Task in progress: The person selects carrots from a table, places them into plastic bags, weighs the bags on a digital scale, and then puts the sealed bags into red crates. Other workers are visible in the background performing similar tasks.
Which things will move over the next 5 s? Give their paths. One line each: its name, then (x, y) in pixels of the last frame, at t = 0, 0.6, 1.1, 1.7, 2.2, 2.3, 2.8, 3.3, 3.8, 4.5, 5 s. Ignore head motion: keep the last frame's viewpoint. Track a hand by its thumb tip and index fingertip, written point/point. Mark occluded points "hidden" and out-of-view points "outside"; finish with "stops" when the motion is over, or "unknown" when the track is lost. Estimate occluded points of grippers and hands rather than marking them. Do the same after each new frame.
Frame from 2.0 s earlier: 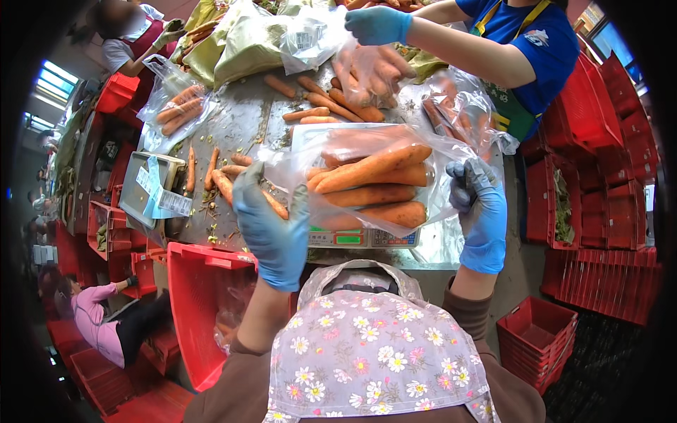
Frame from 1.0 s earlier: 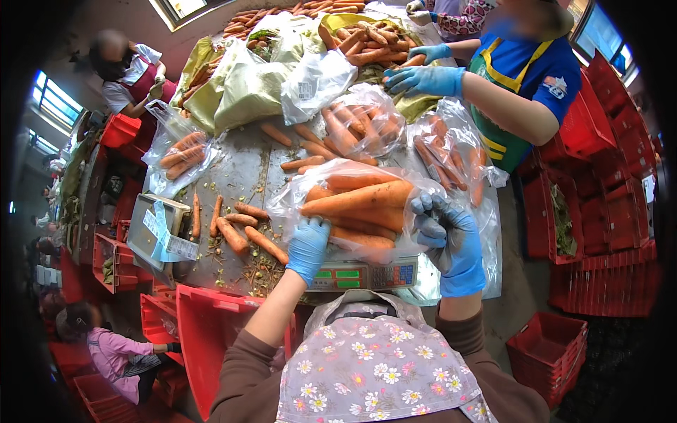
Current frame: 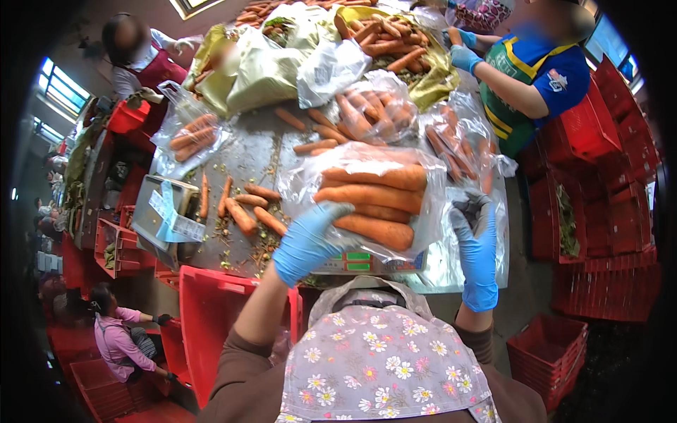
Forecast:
large tapered carrot: (376, 177) (383, 175) (331, 177) (226, 230) (228, 225) stops
slender medium carrot: (270, 221) (270, 221) (270, 221) (270, 221) (266, 220) (268, 218) (192, 175) (373, 171) (371, 180) (350, 180) (380, 164)
left hand: (355, 237)/(350, 211) (361, 179)/(349, 157) (305, 198)/(273, 181) (228, 233)/(237, 225) (284, 225)/(276, 233) (286, 222)/(277, 230) (246, 200)/(240, 190) (375, 193)/(378, 185) (350, 196)/(351, 174) (356, 216)/(364, 203) (380, 185)/(361, 172)
right hand: (453, 213)/(465, 198) (442, 235)/(455, 215) (471, 226)/(480, 209) (408, 237)/(433, 201) (424, 209)/(420, 196) (437, 204)/(432, 190) (462, 197)/(456, 181) (469, 215)/(471, 194) (462, 223)/(481, 198) (397, 234)/(409, 198) (457, 190)/(450, 180)

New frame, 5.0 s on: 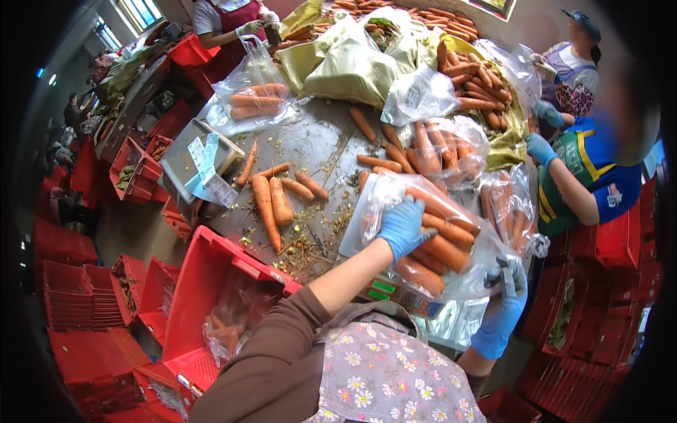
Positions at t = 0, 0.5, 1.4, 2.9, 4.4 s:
slender medium carrot: (439, 209) (408, 219) (342, 193) stops
short thick carrot: (280, 201) (280, 201) (283, 189) (402, 230) (312, 156)
left hand: (432, 230)/(419, 209) (393, 223)/(375, 214) (271, 197)/(280, 194) (392, 234)/(400, 219) (324, 164)/(316, 156)
right hand: (506, 270)/(503, 259) (514, 248)/(508, 243) (507, 258)/(506, 244) (497, 309)/(518, 285) (493, 252)/(498, 246)

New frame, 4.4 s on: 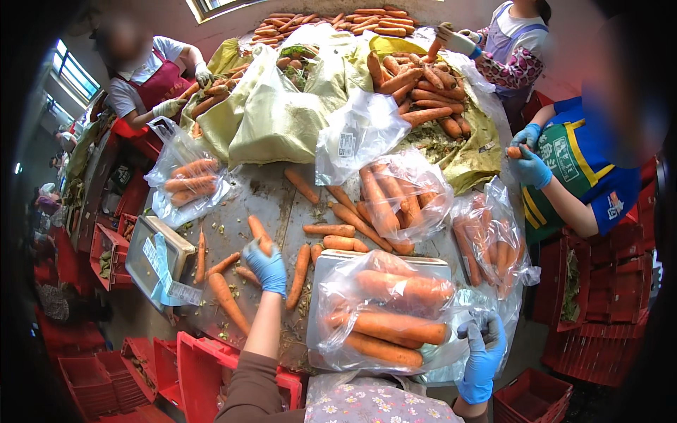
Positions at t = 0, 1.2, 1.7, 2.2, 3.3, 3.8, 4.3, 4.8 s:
long carrot: (342, 198) (323, 196) (288, 182) (290, 245) (400, 302) stops
short dark carrot: (265, 274) (265, 274) (265, 274) (265, 274) (265, 274) (265, 274) (268, 272) (366, 321)
left hand: (270, 246)/(259, 240) (305, 198)/(305, 191) (287, 193)/(282, 189) (330, 259)/(328, 257) (274, 324)/(272, 316) (283, 287)/(275, 285) (267, 275)/(265, 262) (367, 332)/(379, 323)
right hand: (469, 328)/(476, 318) (483, 316)/(485, 309) (486, 324)/(486, 321) (477, 344)/(483, 328) (491, 385)/(505, 358) (502, 362)/(514, 339) (498, 346)/(511, 324) (493, 367)/(512, 344)

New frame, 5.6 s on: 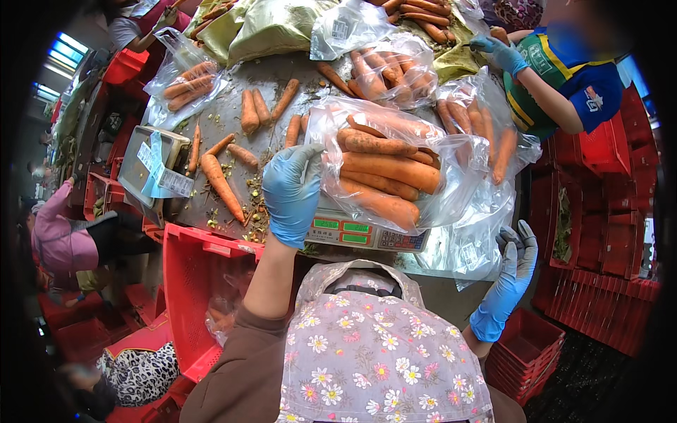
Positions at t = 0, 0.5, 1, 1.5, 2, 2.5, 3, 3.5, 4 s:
clear plastic bag of carrots: (383, 167) (380, 164) (372, 162) (382, 150) (377, 161) (370, 163) (366, 154) (343, 166) (364, 183)
left hand: (318, 158)/(319, 148) (335, 178)/(313, 157) (309, 130)/(319, 127) (311, 71)/(337, 75) (330, 86)/(353, 68) (410, 137)/(420, 114) (347, 175)/(344, 174) (391, 168)/(398, 152) (365, 189)/(362, 185)
right hand: (510, 244)/(523, 224) (448, 193)/(478, 170) (410, 170)/(426, 161) (486, 155)/(461, 131) (472, 161)/(447, 116) (394, 137)/(400, 105) (448, 109)/(425, 108) (397, 125)/(387, 92) (434, 110)/(432, 104)

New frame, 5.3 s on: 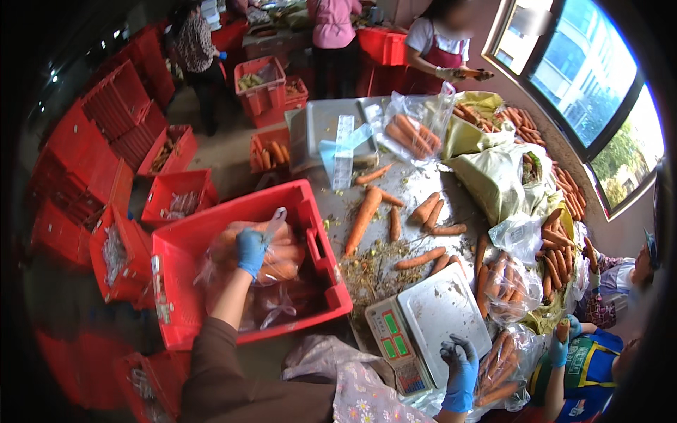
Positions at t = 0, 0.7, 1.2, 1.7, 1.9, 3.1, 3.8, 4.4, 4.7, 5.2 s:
clear plastic bag of carrots: (259, 254) (309, 273) stops
clear plastic bag of carrots: (509, 288) (509, 288) (509, 288) (509, 288) (509, 288) (503, 300) (525, 291) (484, 329) (463, 341) (467, 335)
left hand: (272, 238)/(266, 244) (469, 326)/(473, 325) (489, 411)/(503, 409) outside outside (519, 282)/(525, 270) (546, 244)/(546, 247) (493, 286)/(498, 279) (458, 307)/(456, 309) (462, 364)/(475, 359)
right hand: (458, 346)/(455, 339) (594, 271)/(594, 263) (608, 330)/(605, 303) unknown

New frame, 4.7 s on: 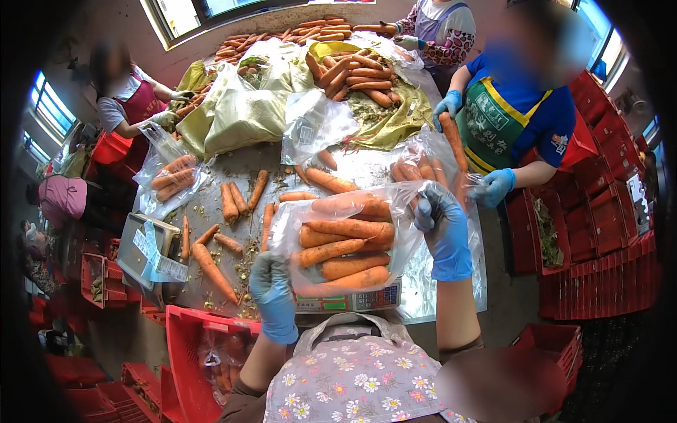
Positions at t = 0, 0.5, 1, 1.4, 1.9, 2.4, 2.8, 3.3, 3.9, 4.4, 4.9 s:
clear plastic bag of carrots: (344, 245) (340, 233) (341, 238) (344, 240) (341, 234) (341, 227) (344, 233) (336, 232) (342, 231) stops
left hand: (281, 257)/(283, 260) (359, 267)/(359, 254) (360, 238)/(356, 237) (352, 225)/(349, 226) (364, 227)/(361, 225) (358, 213)/(357, 210) (357, 223)/(355, 221) (344, 233)/(345, 229) (227, 285)/(213, 276) (268, 258)/(266, 254) (272, 231)/(260, 231)
right hand: (434, 186)/(427, 190) (414, 191)/(410, 192) (433, 196)/(425, 197) (432, 197)/(423, 198) (413, 161)/(411, 166) (414, 174)/(415, 185) (431, 208)/(429, 217) (420, 214)/(418, 213) (476, 242)/(461, 238) (486, 248)/(482, 243) (457, 258)/(451, 252)

